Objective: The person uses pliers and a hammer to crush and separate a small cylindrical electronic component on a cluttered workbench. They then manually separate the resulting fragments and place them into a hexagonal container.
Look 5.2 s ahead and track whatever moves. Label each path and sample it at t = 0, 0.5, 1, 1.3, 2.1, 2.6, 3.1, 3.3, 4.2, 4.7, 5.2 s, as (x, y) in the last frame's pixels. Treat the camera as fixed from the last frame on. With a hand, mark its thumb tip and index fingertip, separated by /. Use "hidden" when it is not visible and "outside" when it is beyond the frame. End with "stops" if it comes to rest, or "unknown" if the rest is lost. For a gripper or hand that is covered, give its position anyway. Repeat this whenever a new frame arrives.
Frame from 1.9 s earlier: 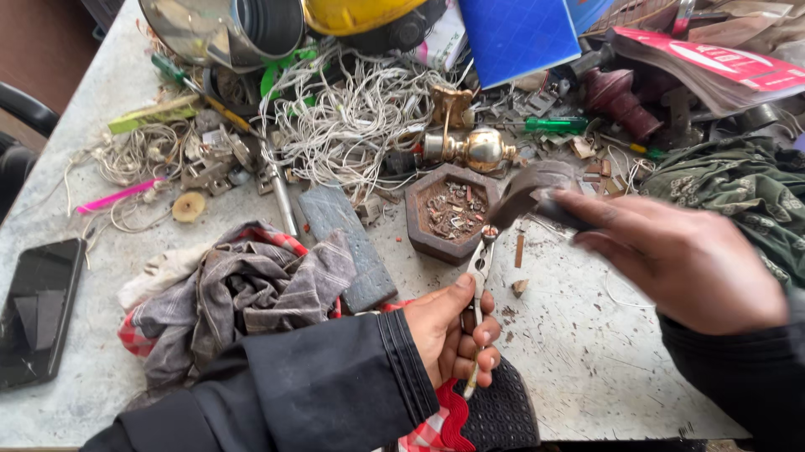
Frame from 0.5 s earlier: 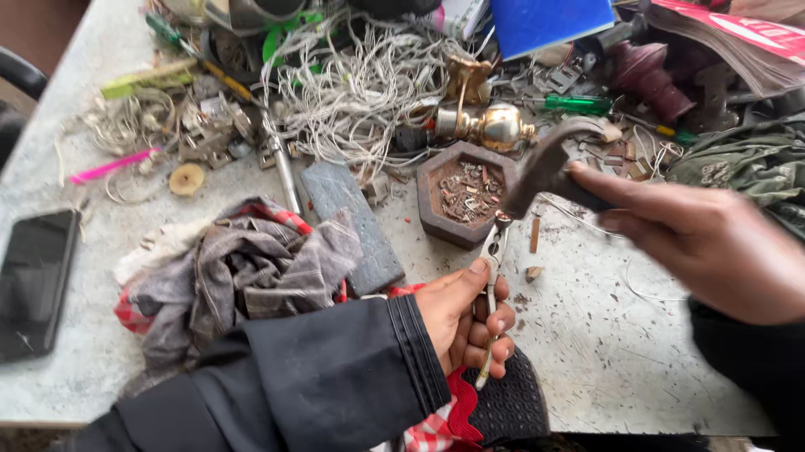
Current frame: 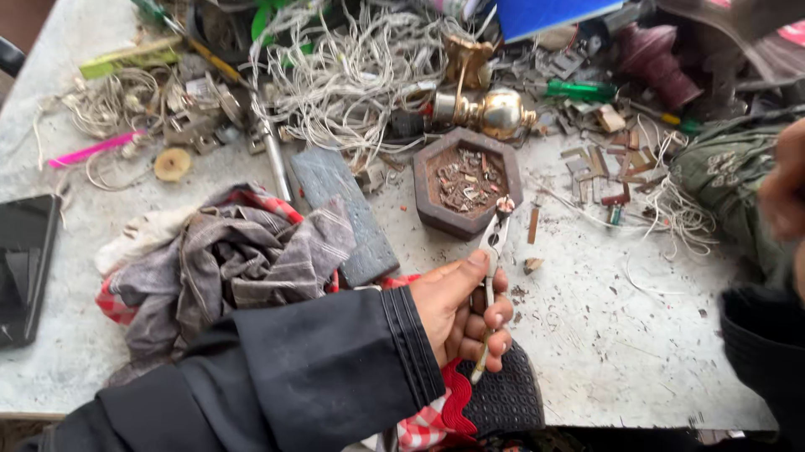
claw hammer: (562, 172) (560, 181) (758, 68) (631, 117) (595, 202) (601, 209) (622, 218) stops
needle-nose pliers: (489, 255) (491, 255) (490, 253) (484, 263) (465, 274) (466, 274) (482, 282) (476, 288) (484, 266) (481, 279) (472, 278)
small cylindrical electronic component: (504, 205) (504, 206) (503, 208) (500, 215) (527, 217) (557, 260) (538, 283) (515, 289) (562, 263) (555, 278) (545, 280)
left hand: (477, 250)/(498, 286) (476, 251)/(498, 287) (476, 252)/(498, 288) (473, 261)/(494, 298) (462, 315)/(478, 283) (466, 305)/(461, 253) (466, 309)/(471, 260) (475, 313)/(475, 267) (466, 292)/(478, 243) (473, 306)/(484, 249) (437, 293)/(455, 267)
right hand: (661, 210)/(642, 169) (647, 227)/(623, 206) (639, 204)/(620, 149) (645, 196)/(638, 127) (607, 216)/(603, 166) (615, 209)/(613, 163) (527, 318)/(515, 265) (524, 311)/(507, 284) (574, 268)/(568, 248) (568, 280)/(557, 267) (554, 277)/(542, 264)

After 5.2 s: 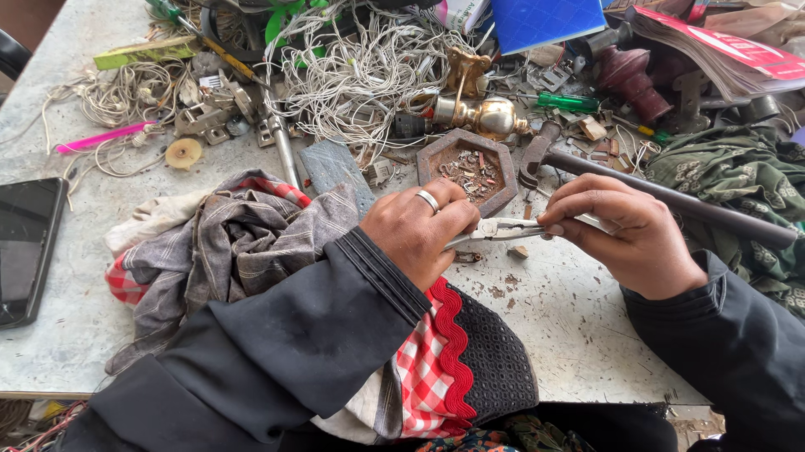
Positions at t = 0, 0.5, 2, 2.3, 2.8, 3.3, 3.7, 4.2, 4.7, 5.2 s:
needle-nose pliers: (484, 230) (477, 243) (494, 229) (497, 226) (502, 227) (505, 245) (505, 245) (504, 245) (502, 247) (496, 238)
small cylindrical electronic component: (547, 230) (536, 241) (563, 230) (568, 228) (565, 238) (539, 251) (541, 252) (539, 250) stops
left hand: (452, 246)/(471, 218) (442, 243)/(464, 226) (487, 255)/(481, 208) (473, 246)/(480, 207) (461, 217)/(480, 193) (465, 247)/(467, 222) (479, 255)/(471, 220) (477, 260)/(486, 228) (475, 261)/(482, 229) (456, 249)/(464, 216)
right hand: (554, 230)/(545, 217) (546, 235)/(533, 225) (570, 245)/(561, 217) (558, 260)/(555, 215) (569, 246)/(565, 214) (547, 267)/(546, 241) (547, 269)/(545, 243) (545, 269)/(537, 237) (544, 268)/(536, 239) (546, 261)/(540, 230)

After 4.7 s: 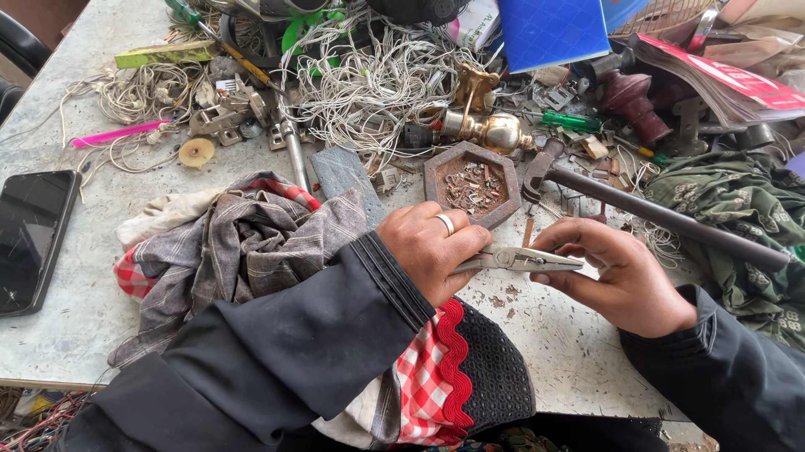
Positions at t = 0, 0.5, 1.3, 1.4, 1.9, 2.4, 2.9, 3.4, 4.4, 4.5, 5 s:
needle-nose pliers: (502, 257) (497, 248) (510, 239) (512, 237) (507, 242) (502, 245) (509, 242) (509, 240) (484, 242) (488, 243) (490, 247)
small cylindrical electronic component: (537, 264) (538, 258) (556, 243) (557, 240) (547, 234) (558, 230) (567, 235) (575, 227) (551, 235) (552, 238) (550, 242)
left hand: (476, 270)/(484, 239) (457, 257)/(468, 225) (458, 246)/(480, 227) (457, 238)/(485, 222) (480, 263)/(499, 229) (487, 269)/(488, 245) (494, 265)/(509, 229) (487, 268)/(517, 219) (484, 264)/(485, 230) (484, 265)/(485, 231) (491, 269)/(489, 230)
right hand: (542, 280)/(535, 252) (544, 274)/(539, 243) (561, 268)/(556, 234) (563, 264)/(556, 231) (556, 251)/(548, 227) (568, 248)/(562, 222) (579, 253)/(568, 227) (588, 238)/(574, 215) (562, 258)/(555, 228) (562, 259)/(555, 229) (554, 271)/(543, 229)

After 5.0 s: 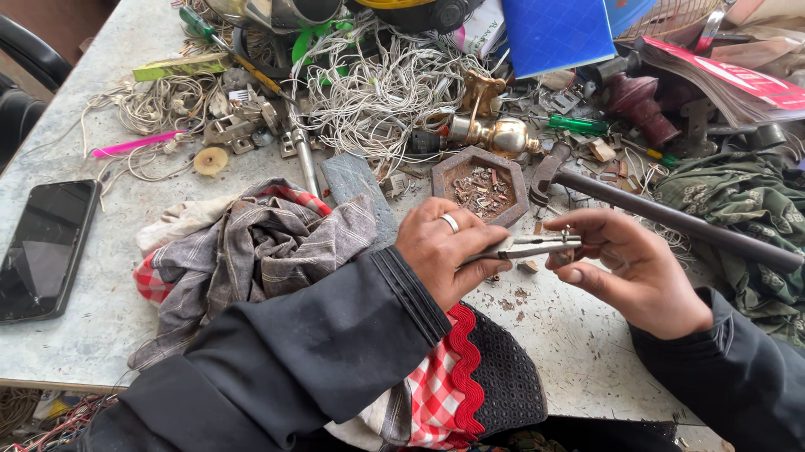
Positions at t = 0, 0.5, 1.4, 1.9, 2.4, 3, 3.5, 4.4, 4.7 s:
claw hammer: (616, 197) (616, 197) (616, 197) (611, 189) (610, 170) (612, 175) (578, 178) (579, 158) (571, 173)
small cylindrical electronic component: (565, 242) (588, 232) (522, 189) (515, 196) (518, 214) (517, 207) (522, 200) (517, 204) (519, 209)
left hand: (507, 270)/(504, 231) (509, 276)/(497, 239) (475, 230)/(494, 271) (473, 239)/(496, 277) (478, 252)/(499, 290) (484, 251)/(510, 287) (487, 249)/(511, 285) (476, 249)/(498, 289) (483, 251)/(504, 289)
right hand: (569, 271)/(557, 230) (594, 251)/(576, 228) (600, 224)/(602, 187) (603, 211)/(602, 173) (620, 190)/(611, 151) (618, 232)/(604, 187) (616, 217)/(600, 167) (616, 210)/(599, 156) (617, 221)/(597, 191)

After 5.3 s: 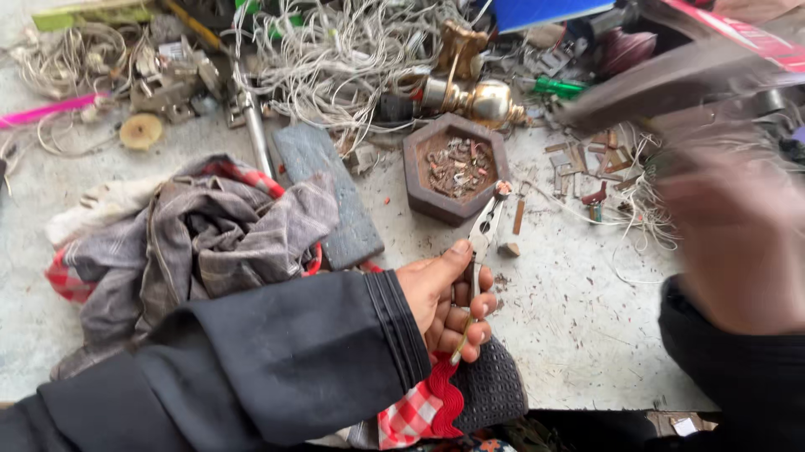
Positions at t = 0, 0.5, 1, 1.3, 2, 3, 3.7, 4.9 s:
claw hammer: (673, 94) (620, 117) (612, 119) (591, 168) (654, 198) stops
needle-nose pliers: (479, 244) (474, 247) (473, 245) (474, 244) (509, 273) (489, 240) (493, 241) (498, 268)
small cylindrical electronic component: (502, 190) (500, 189) (510, 182) (519, 172) (576, 222) (616, 172) (573, 246) (582, 277)
left hand: (462, 235)/(485, 278) (460, 235)/(484, 281) (455, 232)/(480, 281) (452, 235)/(476, 295) (497, 273)/(505, 321) (479, 262)/(496, 285) (495, 280)/(515, 265) (532, 319)/(493, 288)
right hand: (622, 208)/(607, 189) (637, 179)/(638, 142) (623, 168)/(621, 114) (571, 197)/(565, 153) (572, 238)/(587, 204) (632, 177)/(617, 155) (564, 267)/(580, 230) (572, 297)/(587, 265)

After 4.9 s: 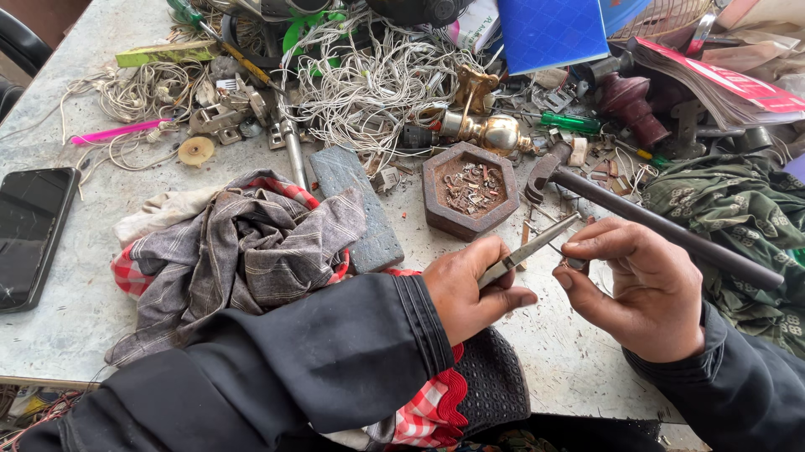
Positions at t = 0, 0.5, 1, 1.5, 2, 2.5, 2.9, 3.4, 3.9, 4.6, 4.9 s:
needle-nose pliers: (506, 265) (305, 98) (434, 155) (401, 157) (390, 161) stops
small cylindrical electronic component: (574, 262) (621, 305) (573, 217) (569, 217) (503, 263) (459, 235) (460, 234) (472, 238) (473, 259) (464, 255) (448, 234)
left hand: (533, 299)/(501, 276) (435, 56)/(383, 61) (432, 192)/(411, 169) (410, 185)/(392, 141) (478, 285)/(497, 233) (447, 251)/(455, 220) (451, 246)/(470, 223) (463, 253)/(477, 224) (463, 267)/(479, 247) (454, 259)/(469, 240) (441, 238)/(457, 217)
right hand: (566, 280)/(577, 251) (636, 266)/(652, 261) (587, 222)/(572, 201) (576, 221)/(562, 206) (516, 286)/(526, 254) (486, 257)/(483, 237) (527, 226)/(522, 219) (504, 247)/(498, 234) (496, 257)/(487, 249) (486, 265)/(482, 255) (498, 250)/(493, 238)

